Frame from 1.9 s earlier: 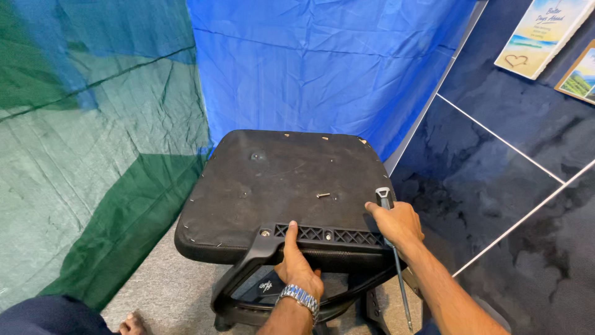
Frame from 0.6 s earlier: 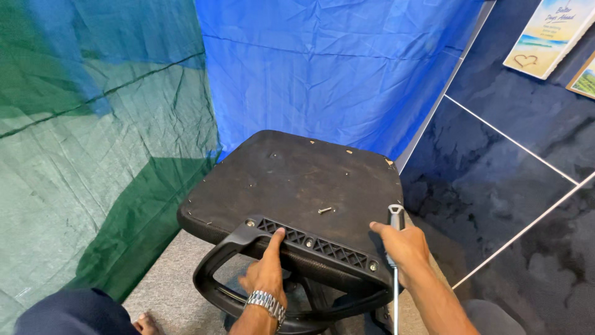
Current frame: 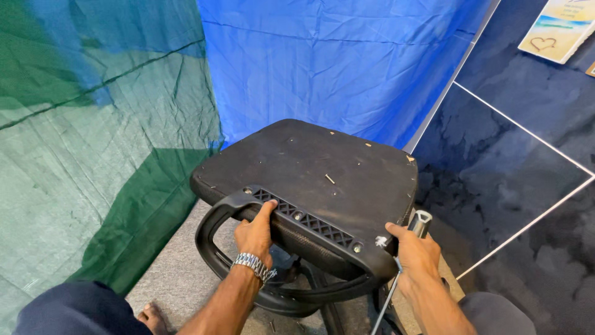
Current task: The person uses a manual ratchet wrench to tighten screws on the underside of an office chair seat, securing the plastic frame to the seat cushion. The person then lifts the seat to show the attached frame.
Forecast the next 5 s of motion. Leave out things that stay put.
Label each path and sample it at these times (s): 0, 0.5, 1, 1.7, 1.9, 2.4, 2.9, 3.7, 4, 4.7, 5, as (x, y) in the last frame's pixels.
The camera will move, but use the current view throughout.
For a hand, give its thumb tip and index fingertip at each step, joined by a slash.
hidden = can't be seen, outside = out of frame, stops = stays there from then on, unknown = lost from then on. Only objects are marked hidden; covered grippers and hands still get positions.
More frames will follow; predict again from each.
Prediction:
black office chair seat with attached armrest: (307, 191) (320, 188) (327, 183) (325, 185) (321, 186) (318, 190) (318, 198) (314, 198) (316, 196) (319, 193) (313, 201)
long screwdriver with black and grey handle: (402, 263) (344, 290) (399, 233) (422, 254) (406, 266) (404, 282) (412, 294) (391, 287) (398, 287) (407, 278) (412, 251)
left hand: (272, 202)/(268, 215) (255, 181)/(255, 199) (284, 220)/(259, 198) (257, 197)/(241, 183) (244, 185)/(240, 189) (235, 197)/(225, 181) (237, 207)/(223, 191) (226, 202)/(210, 193) (227, 201)/(207, 199) (226, 192)/(210, 202) (223, 183)/(213, 188)
right hand: (390, 225)/(395, 227) (339, 244)/(341, 253) (388, 202)/(397, 204) (411, 214)/(421, 214) (398, 225)/(410, 221) (402, 242)/(428, 230) (405, 254)/(430, 243) (389, 245)/(408, 238) (394, 242)/(416, 228) (405, 233)/(406, 232) (411, 207)/(406, 208)

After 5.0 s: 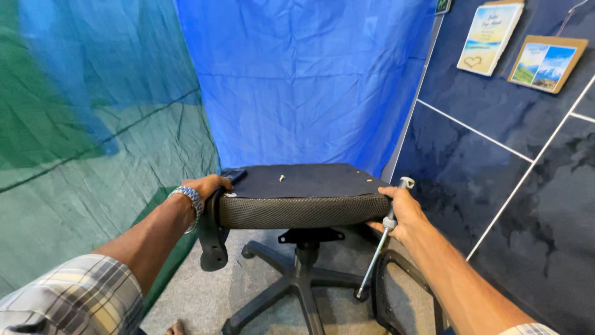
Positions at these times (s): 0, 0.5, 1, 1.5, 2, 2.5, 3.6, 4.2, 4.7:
black office chair seat with attached armrest: (302, 193) (289, 192) (304, 155) (299, 146) (270, 144) (268, 149) (314, 166) (253, 174) (253, 174)
long screwdriver with black and grey handle: (388, 226) (392, 223) (406, 250) (396, 256) (395, 245) (392, 244) (375, 253) (379, 302) (396, 322)
left hand: (229, 185)/(221, 191) (225, 174)/(213, 183) (241, 200)/(224, 204) (241, 215)/(230, 222) (244, 203)/(236, 202) (252, 201)/(236, 204) (212, 202)/(202, 229) (240, 263)/(245, 282) (264, 271)/(279, 287)
right hand: (381, 188)/(381, 192) (388, 185)/(388, 184) (401, 215)/(405, 201) (394, 220)/(404, 206) (395, 211)/(402, 199) (392, 212)/(397, 202) (381, 214)/(384, 212) (383, 263)/(391, 263) (400, 280)/(399, 282)

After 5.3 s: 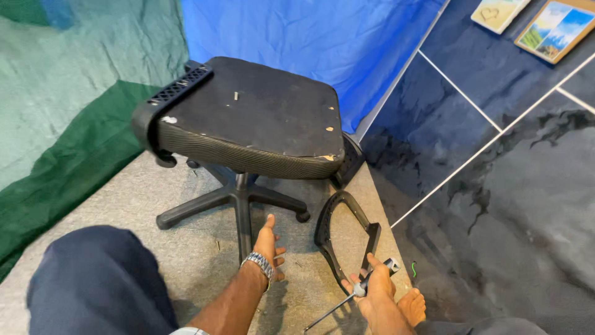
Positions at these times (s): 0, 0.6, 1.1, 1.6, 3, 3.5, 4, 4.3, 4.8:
long screwdriver with black and grey handle: (360, 289) (380, 244) (373, 218) (382, 240) outside (409, 307) (401, 245) (375, 220) (366, 211)
black plastic loop armrest: (346, 237) (346, 237) (400, 140) (422, 157) (431, 256) (433, 248) (434, 197) (397, 179) (374, 184)
left hand: (271, 217)/(277, 239) (304, 175)/(308, 194) (349, 150)/(349, 166) (379, 182)/(373, 182) (404, 252)/(404, 247) (398, 247)/(398, 234) (385, 194)/(388, 183) (365, 175)/(367, 172) (355, 174)/(342, 174)
right hand: (370, 259)/(369, 267) (383, 214)/(392, 206) (368, 193)/(367, 192) (371, 213)/(381, 204) (431, 319)/(423, 318) (418, 269)/(403, 255) (394, 213)/(398, 194) (368, 192)/(373, 179) (360, 184)/(361, 178)

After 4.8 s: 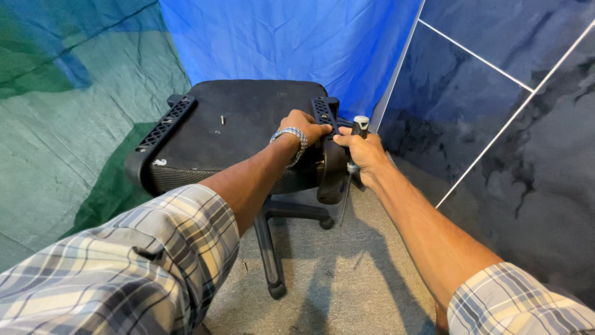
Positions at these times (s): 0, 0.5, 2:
long screwdriver with black and grey handle: (352, 167) (351, 174) (348, 183)
black plastic loop armrest: (330, 144) (326, 146) (329, 157)
left hand: (329, 127)/(317, 131) (335, 159)/(306, 136) (319, 182)/(291, 140)
right hand: (337, 139)/(338, 130) (339, 144)/(347, 131) (341, 151)/(342, 144)

